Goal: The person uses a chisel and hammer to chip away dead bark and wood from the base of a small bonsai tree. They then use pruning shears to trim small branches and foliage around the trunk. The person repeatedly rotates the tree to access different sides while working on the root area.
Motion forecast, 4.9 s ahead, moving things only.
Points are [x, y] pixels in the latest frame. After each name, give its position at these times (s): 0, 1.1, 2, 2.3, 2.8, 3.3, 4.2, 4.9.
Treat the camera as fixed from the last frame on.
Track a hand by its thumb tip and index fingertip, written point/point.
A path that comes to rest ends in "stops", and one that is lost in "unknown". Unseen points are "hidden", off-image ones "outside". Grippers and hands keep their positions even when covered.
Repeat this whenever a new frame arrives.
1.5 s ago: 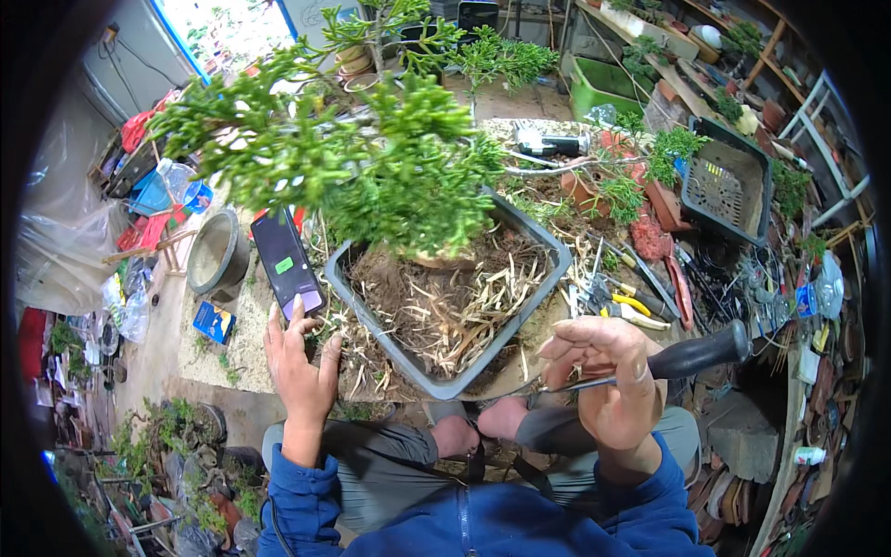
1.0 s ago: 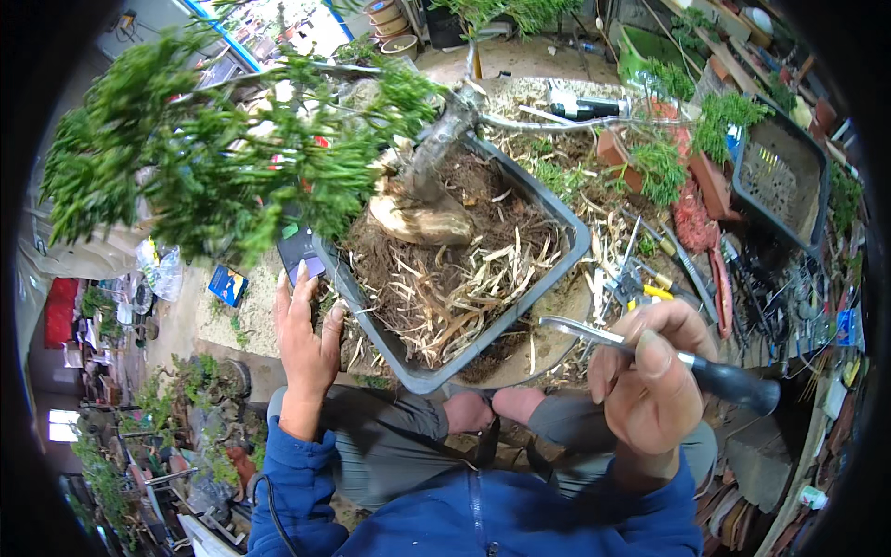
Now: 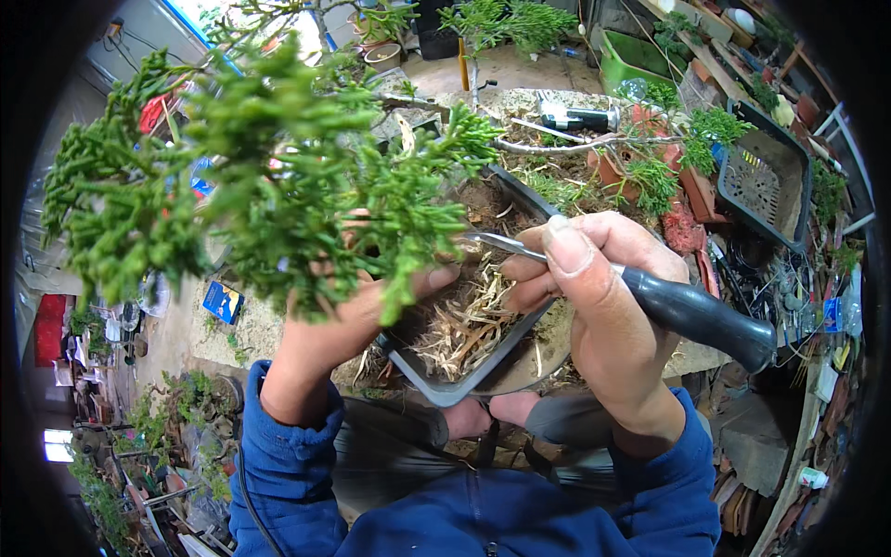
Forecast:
juniper bonsai in a gray square pot: [425, 258] [437, 256] [436, 263] [437, 266] [435, 267] [411, 261] [423, 269] [440, 272]
black-handled steel chisel: [638, 284] [650, 246] [646, 228] [651, 226] [659, 238] stops
hooked carving tool with brass collar and black handle: hidden hidden hidden hidden hidden [660, 256] [660, 256] [665, 297]
left hand: [441, 289]/[425, 220] [397, 264]/[389, 219] [388, 293]/[378, 248] [387, 295]/[380, 252] [382, 286]/[374, 270] [356, 281]/[355, 257] [372, 299]/[350, 253] [407, 305]/[392, 271]
right hand: [557, 230]/[530, 240] [650, 269]/[652, 245] [651, 282]/[649, 273] [650, 273]/[653, 265] [643, 284]/[648, 284] [596, 366]/[594, 351] [611, 350]/[616, 336] [657, 259]/[663, 250]

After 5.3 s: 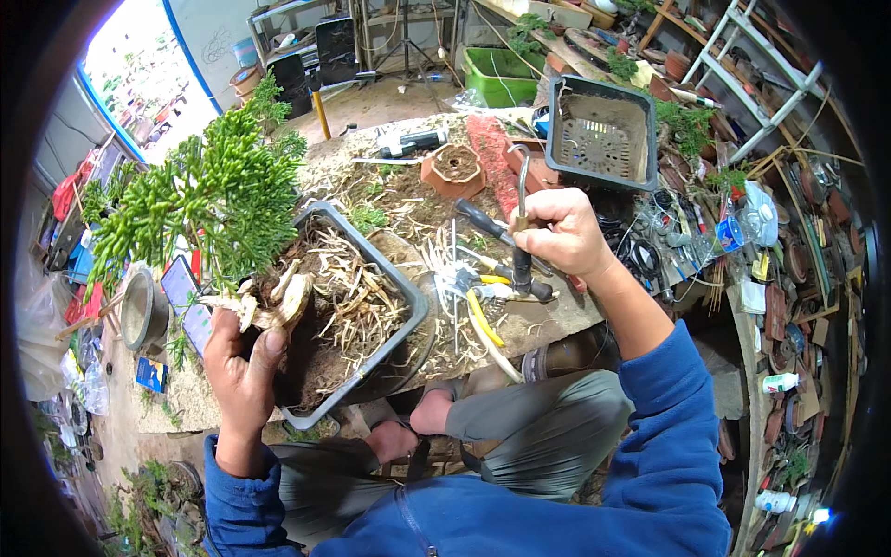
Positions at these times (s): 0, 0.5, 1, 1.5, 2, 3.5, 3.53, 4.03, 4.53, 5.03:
juniper bonsai in a gray square pot: [292, 299] [303, 297] [299, 299] [298, 298] [300, 296] [303, 291] [302, 291] [292, 296] [294, 299] [292, 280]
hooked carving tool with brass collar and black handle: [521, 230] [471, 298] [388, 338] [388, 341] [376, 362] [377, 378] [375, 377] [355, 396] [369, 457] [394, 339]
left hand: [272, 329]/[257, 289] [296, 328]/[284, 311] [316, 321]/[299, 311] [322, 310]/[293, 285] [323, 306]/[295, 287] [310, 331]/[284, 277] [308, 330]/[285, 279] [321, 291]/[315, 289] [284, 334]/[273, 273] [244, 311]/[265, 250]
right hand: [519, 238]/[515, 233] [495, 307]/[464, 315] [418, 366]/[383, 306] [400, 358]/[374, 314] [394, 392]/[371, 334] [384, 414]/[379, 342] [383, 413]/[378, 342] [358, 435]/[359, 361] [389, 487]/[364, 409] [432, 467]/[419, 318]

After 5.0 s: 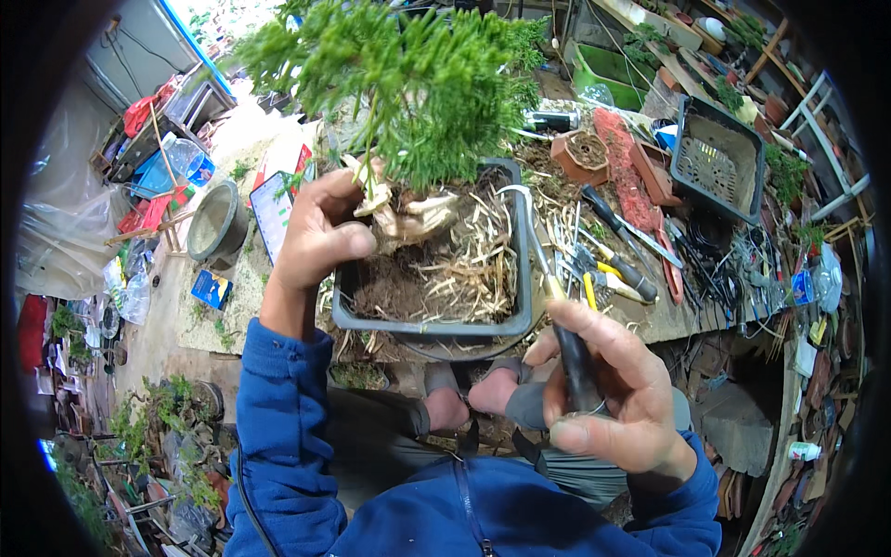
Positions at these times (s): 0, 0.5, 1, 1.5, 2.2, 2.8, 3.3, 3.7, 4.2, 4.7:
juniper bonsai in a gray square pot: [425, 216] [448, 244] [446, 246] [439, 250] [439, 252] [428, 248] [415, 210] [425, 189] [425, 191] [415, 202]
hooked carving tool with brass collar and black handle: [555, 294] [632, 178] [606, 226] [567, 281] [577, 155] [573, 258] [614, 248] [630, 182] [576, 159] [601, 183]
left hand: [370, 234]/[394, 181] [458, 319]/[415, 232] [415, 363]/[468, 205] [448, 313]/[448, 200] [444, 305]/[459, 206] [428, 269]/[406, 178] [440, 221]/[385, 193] [470, 206]/[437, 213] [472, 208]/[423, 193] [449, 243]/[415, 198]
right hand: [552, 435]/[563, 282] [588, 296]/[617, 138] [639, 261]/[588, 198] [554, 304]/[545, 253] [577, 171]/[539, 151] [540, 272]/[541, 231] [549, 197]/[523, 217] [553, 102]/[555, 182] [578, 79]/[594, 145] [607, 76]/[622, 180]

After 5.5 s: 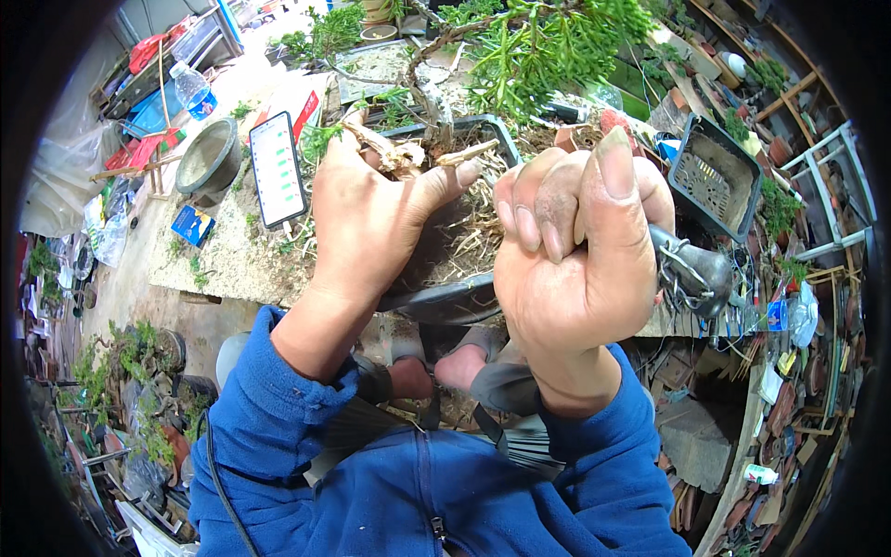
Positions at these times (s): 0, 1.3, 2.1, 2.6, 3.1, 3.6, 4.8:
juniper bonsai in a gray square pot: [418, 156] [429, 182] [436, 185] stops
hooked carving tool with brass collar and black handle: [654, 251] [344, 295] [369, 302] [347, 297] [320, 298] [331, 346] [338, 184]
yellow-handled cutting pliers: [607, 246] [607, 246] [607, 246] [607, 246] [572, 263] [590, 228] [532, 229]
left hand: [465, 176]/[435, 166] [369, 304]/[416, 283] [397, 316]/[444, 298] [369, 307]/[418, 290] [360, 322]/[375, 278] [386, 318]/[408, 285] [378, 166]/[406, 150]
right hand: [630, 152]/[580, 195] [472, 188]/[482, 185] [558, 182]/[547, 202] [491, 184]/[501, 173] [564, 277]/[575, 246] [578, 229]/[576, 223] [521, 234]/[511, 174]

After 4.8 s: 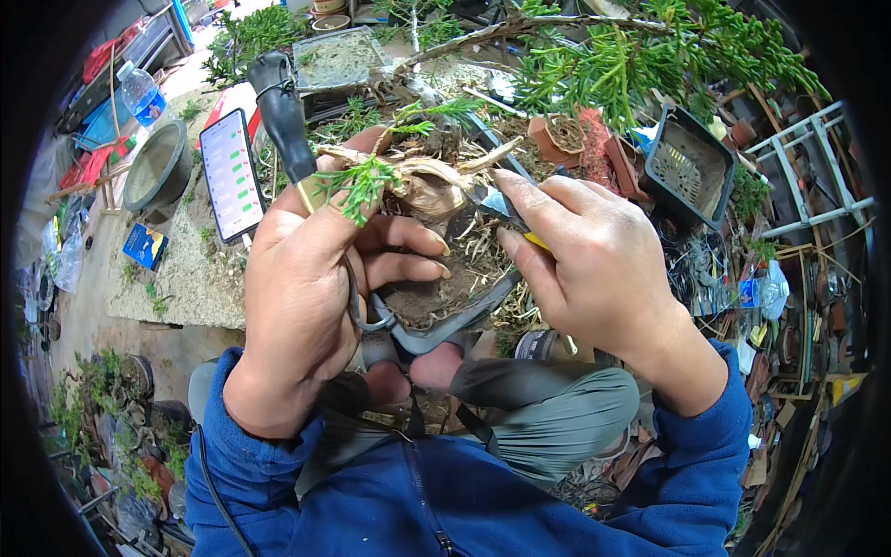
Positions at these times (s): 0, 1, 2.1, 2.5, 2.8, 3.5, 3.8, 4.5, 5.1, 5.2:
hooked carving tool with brass collar and black handle: [309, 191] [312, 187] [313, 189] [309, 187] [309, 189] [308, 189] [300, 227] [547, 436] [614, 292] [592, 265]
yellow-handled cutting pliers: [526, 231] [554, 210] [575, 247] [533, 202] [548, 202] [539, 208] [602, 245] [579, 249] stops
left hand: [358, 168]/[384, 147] [364, 161]/[391, 150] [368, 166]/[389, 151] [369, 168]/[388, 153] [367, 167]/[387, 154] [365, 167]/[387, 151] [336, 201]/[359, 184] [511, 466]/[504, 447] [458, 207]/[359, 121] [467, 194]/[364, 112]
right hand: [516, 238]/[504, 173] [538, 226]/[526, 166] [564, 256]/[537, 184] [521, 223]/[504, 164] [535, 225]/[514, 159] [533, 228]/[506, 167] [585, 279]/[561, 209] [558, 483]/[535, 401] [628, 314]/[659, 281] [605, 294]/[624, 253]

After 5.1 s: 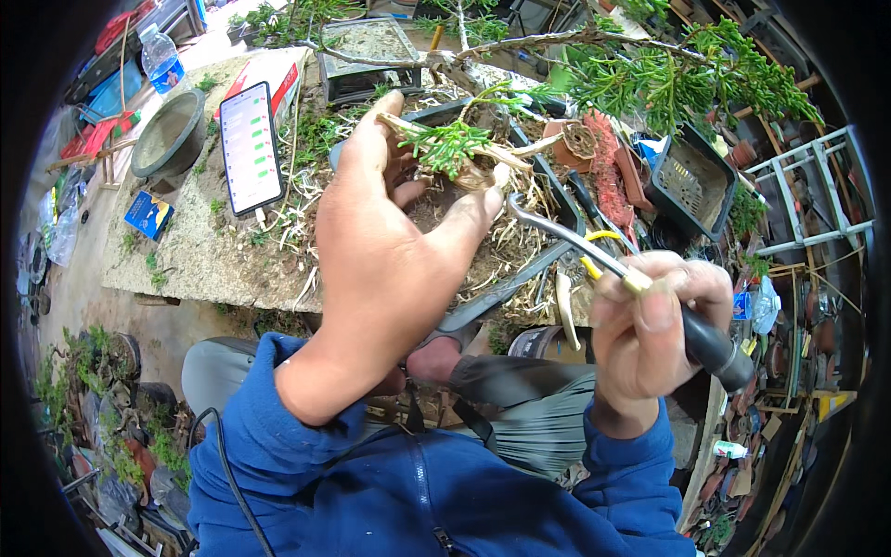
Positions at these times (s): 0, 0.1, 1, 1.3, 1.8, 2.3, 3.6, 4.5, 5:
juniper bonsai in a gray square pot: [466, 174] [464, 172] [464, 160] [453, 159] [448, 155] [450, 159] [455, 168] [458, 181] [508, 192]
hooked carving tool with brass collar and black handle: [636, 281] [619, 254] [689, 293] [658, 280] [557, 355] [572, 275] [618, 281] hidden hidden
yellow-handled cutting pliers: [588, 252] [588, 252] [588, 252] [588, 252] [588, 252] [588, 252] [588, 252] [568, 248] [620, 266]
left hand: [493, 193]/[401, 102] [502, 182]/[407, 94] [496, 186]/[423, 111] [483, 201]/[418, 99] [465, 195]/[421, 98] [460, 208]/[416, 96] [437, 174]/[413, 129] [425, 212]/[420, 138] [511, 246]/[509, 175]
right hand: [651, 300]/[674, 274] [633, 279]/[646, 247] [703, 349]/[692, 277] [685, 350]/[657, 251] [654, 513]/[531, 326] [572, 313]/[566, 236] [607, 293]/[616, 260] [572, 254]/[573, 233] [603, 314]/[592, 214]

